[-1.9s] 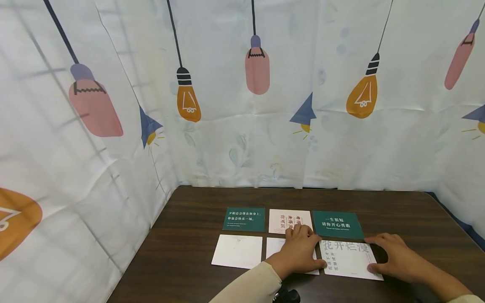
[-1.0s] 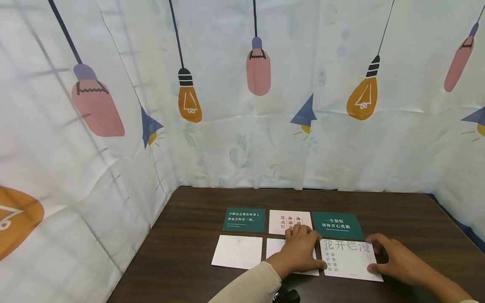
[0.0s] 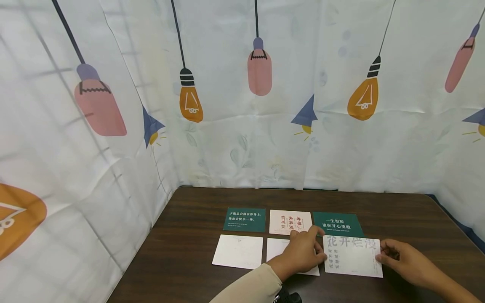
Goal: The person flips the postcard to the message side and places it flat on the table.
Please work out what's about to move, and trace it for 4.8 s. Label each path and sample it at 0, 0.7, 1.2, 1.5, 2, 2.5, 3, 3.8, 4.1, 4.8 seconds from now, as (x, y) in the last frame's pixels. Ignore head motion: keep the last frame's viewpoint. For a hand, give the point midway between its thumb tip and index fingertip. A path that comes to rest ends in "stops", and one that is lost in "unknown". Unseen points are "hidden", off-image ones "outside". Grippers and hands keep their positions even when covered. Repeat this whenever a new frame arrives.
left hand: (320, 247) (319, 254) (319, 251) (320, 251) (320, 254) (323, 257) (324, 263) stops
right hand: (372, 258) (372, 252) (374, 254) (375, 253) (376, 253) (373, 259) (371, 264) (369, 268) stops

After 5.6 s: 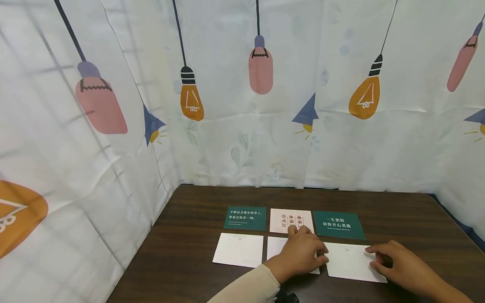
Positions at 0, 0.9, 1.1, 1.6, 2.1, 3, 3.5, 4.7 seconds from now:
left hand: (323, 260) (302, 249) (298, 246) (284, 239) (269, 232) (246, 224) (234, 221) (222, 215)
right hand: (364, 265) (340, 249) (336, 246) (328, 239) (319, 235) (303, 226) (294, 223) (272, 218)

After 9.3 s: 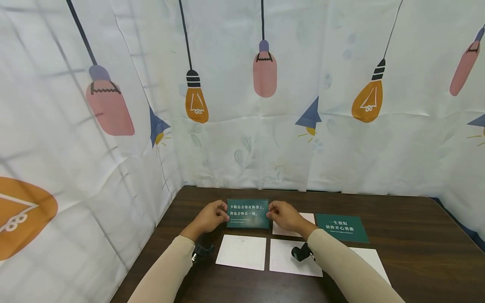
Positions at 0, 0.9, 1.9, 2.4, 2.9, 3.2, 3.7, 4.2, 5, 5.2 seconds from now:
right hand: (260, 216) (260, 217) (260, 218) (260, 219) (257, 222) stops

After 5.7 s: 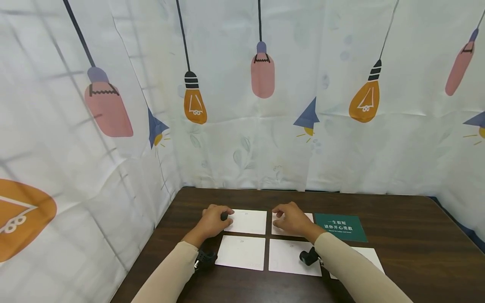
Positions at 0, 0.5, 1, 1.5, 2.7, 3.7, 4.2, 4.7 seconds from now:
left hand: (225, 220) (232, 221) (239, 222) (247, 222) (261, 223) (268, 222) stops
right hand: (266, 221) (270, 223) (276, 223) (284, 222) (301, 223) stops

